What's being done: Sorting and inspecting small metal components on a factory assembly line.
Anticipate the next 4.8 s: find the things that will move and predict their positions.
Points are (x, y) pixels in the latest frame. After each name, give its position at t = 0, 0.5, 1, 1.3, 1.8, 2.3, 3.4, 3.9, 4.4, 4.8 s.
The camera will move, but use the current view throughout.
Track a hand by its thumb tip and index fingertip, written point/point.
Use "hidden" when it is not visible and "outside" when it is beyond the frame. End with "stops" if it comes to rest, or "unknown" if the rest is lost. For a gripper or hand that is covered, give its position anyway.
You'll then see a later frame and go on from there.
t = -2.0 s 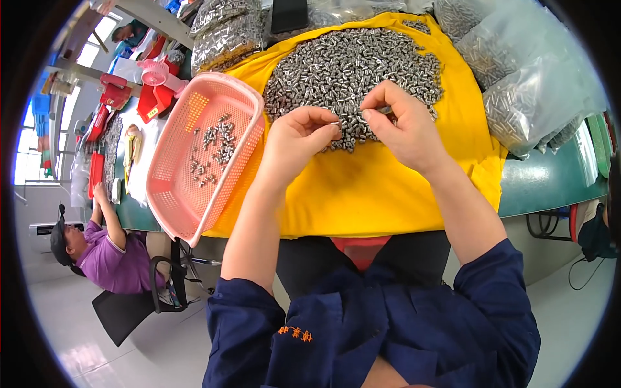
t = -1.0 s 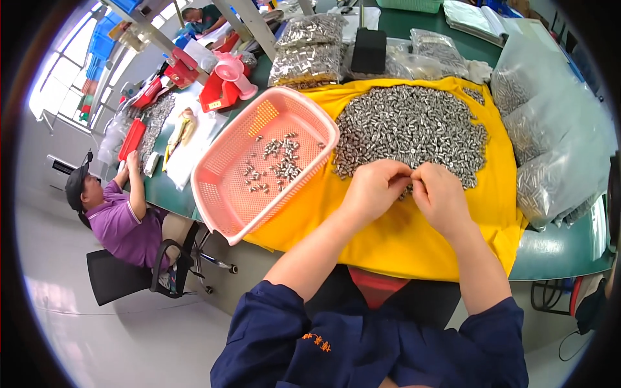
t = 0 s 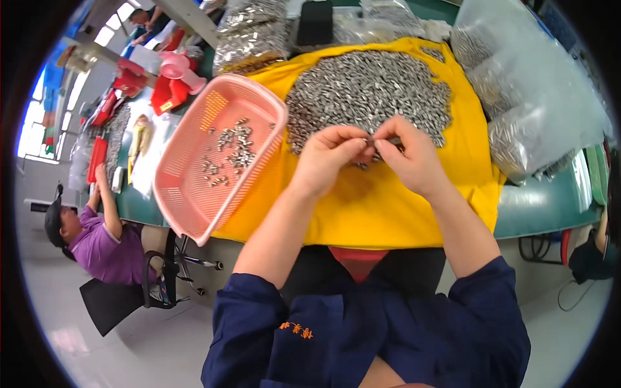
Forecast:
small silver metal sleeve: (369, 141) (372, 144) (343, 130) hidden hidden hidden hidden hidden hidden hidden
thin metal gauge pin: (386, 141) (388, 146) (394, 132) (404, 121) (401, 125) (389, 141) hidden (388, 142) (386, 146) (382, 148)
left hand: (359, 141)/(364, 134) (363, 145)/(367, 136) (332, 135)/(335, 128) (247, 138)/(242, 127) (335, 165)/(332, 160) (359, 147)/(356, 139) (361, 155)/(361, 147) (356, 147)/(363, 137) (358, 147)/(363, 139) (358, 151)/(361, 143)
right hand: (382, 142)/(381, 139) (385, 147)/(385, 144) (390, 133)/(389, 133) (394, 123)/(393, 121) (392, 126)/(391, 125) (380, 143)/(379, 141) (375, 152)/(377, 150) (382, 144)/(383, 140) (380, 148)/(379, 145) (376, 149)/(376, 146)

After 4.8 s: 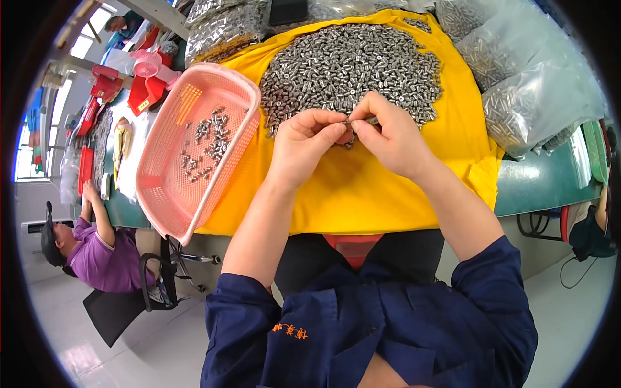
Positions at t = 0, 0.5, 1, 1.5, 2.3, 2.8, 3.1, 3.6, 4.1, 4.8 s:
small silver metal sleeve: hidden hidden (311, 130) (352, 119) (344, 113) (351, 118) (350, 120) hidden hidden hidden
thin metal gauge pin: (366, 121) (383, 101) (376, 108) (375, 119) (376, 115) (372, 118) (369, 121) (385, 101) (385, 107) (384, 110)
left hand: (339, 126)/(343, 117) (274, 129)/(271, 115) (305, 132)/(305, 123) (343, 123)/(348, 111) (337, 119)/(338, 110) (340, 121)/(346, 111) (343, 123)/(347, 115) (231, 124)/(224, 108) (330, 149)/(326, 144) (333, 140)/(333, 134)
right hand: (359, 123)/(359, 119) (372, 104)/(371, 102) (366, 111)/(366, 108) (367, 120)/(365, 117) (369, 118)/(372, 113) (366, 120)/(366, 118) (365, 121)/(364, 118) (375, 102)/(376, 101) (373, 110)/(373, 107) (371, 113)/(371, 110)

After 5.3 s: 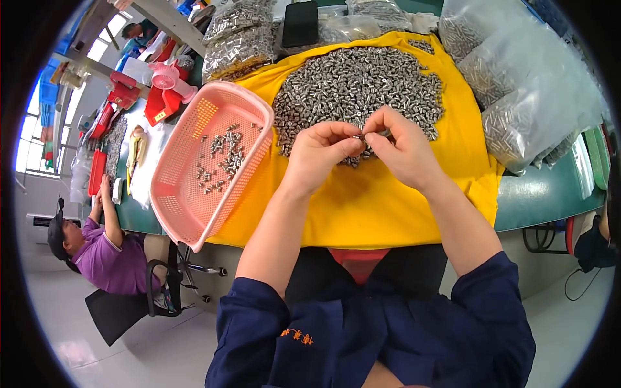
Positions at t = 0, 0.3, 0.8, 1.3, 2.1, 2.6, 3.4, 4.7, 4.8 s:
small silver metal sleeve: (361, 137) (361, 139) (360, 139) (356, 135) (304, 119) hidden hidden hidden hidden
thin metal gauge pin: (379, 134) (379, 137) (378, 136) (377, 136) (399, 121) (397, 121) (390, 132) (375, 142) (375, 141)
left hand: (354, 141)/(356, 130) (354, 143)/(356, 132) (356, 145)/(359, 134) (346, 134)/(350, 127) (287, 126)/(287, 116) (340, 165)/(337, 151) (333, 165)/(333, 160) (352, 143)/(356, 134) (355, 144)/(359, 134)
right hand: (371, 137)/(371, 133) (374, 141)/(374, 138) (371, 142)/(372, 139) (373, 138)/(371, 133) (382, 125)/(382, 123) (385, 123)/(384, 119) (378, 132)/(378, 131) (372, 143)/(373, 142) (371, 144)/(374, 143)

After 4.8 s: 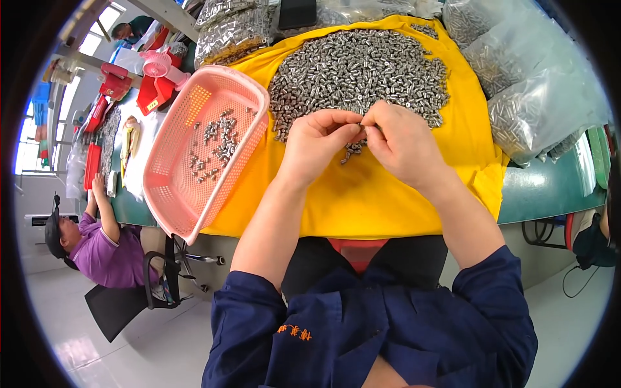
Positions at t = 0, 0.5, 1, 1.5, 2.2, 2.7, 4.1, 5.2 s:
thin metal gauge pin: (377, 124) (377, 120) (378, 118) (378, 122) (397, 100) (390, 108) (383, 116) (380, 120)
left hand: (355, 127)/(359, 117) (352, 125)/(353, 119) (343, 117)/(349, 109) (349, 121)/(354, 114) (312, 149)/(308, 139) (353, 129)/(355, 120) (343, 115)/(346, 108) (351, 118)/(356, 111)
right hand: (373, 126)/(376, 125) (373, 122)/(376, 117) (374, 120)/(375, 115) (375, 123)/(374, 119) (384, 103)/(383, 100) (379, 110)/(378, 107) (376, 120)/(376, 116) (376, 122)/(377, 119)

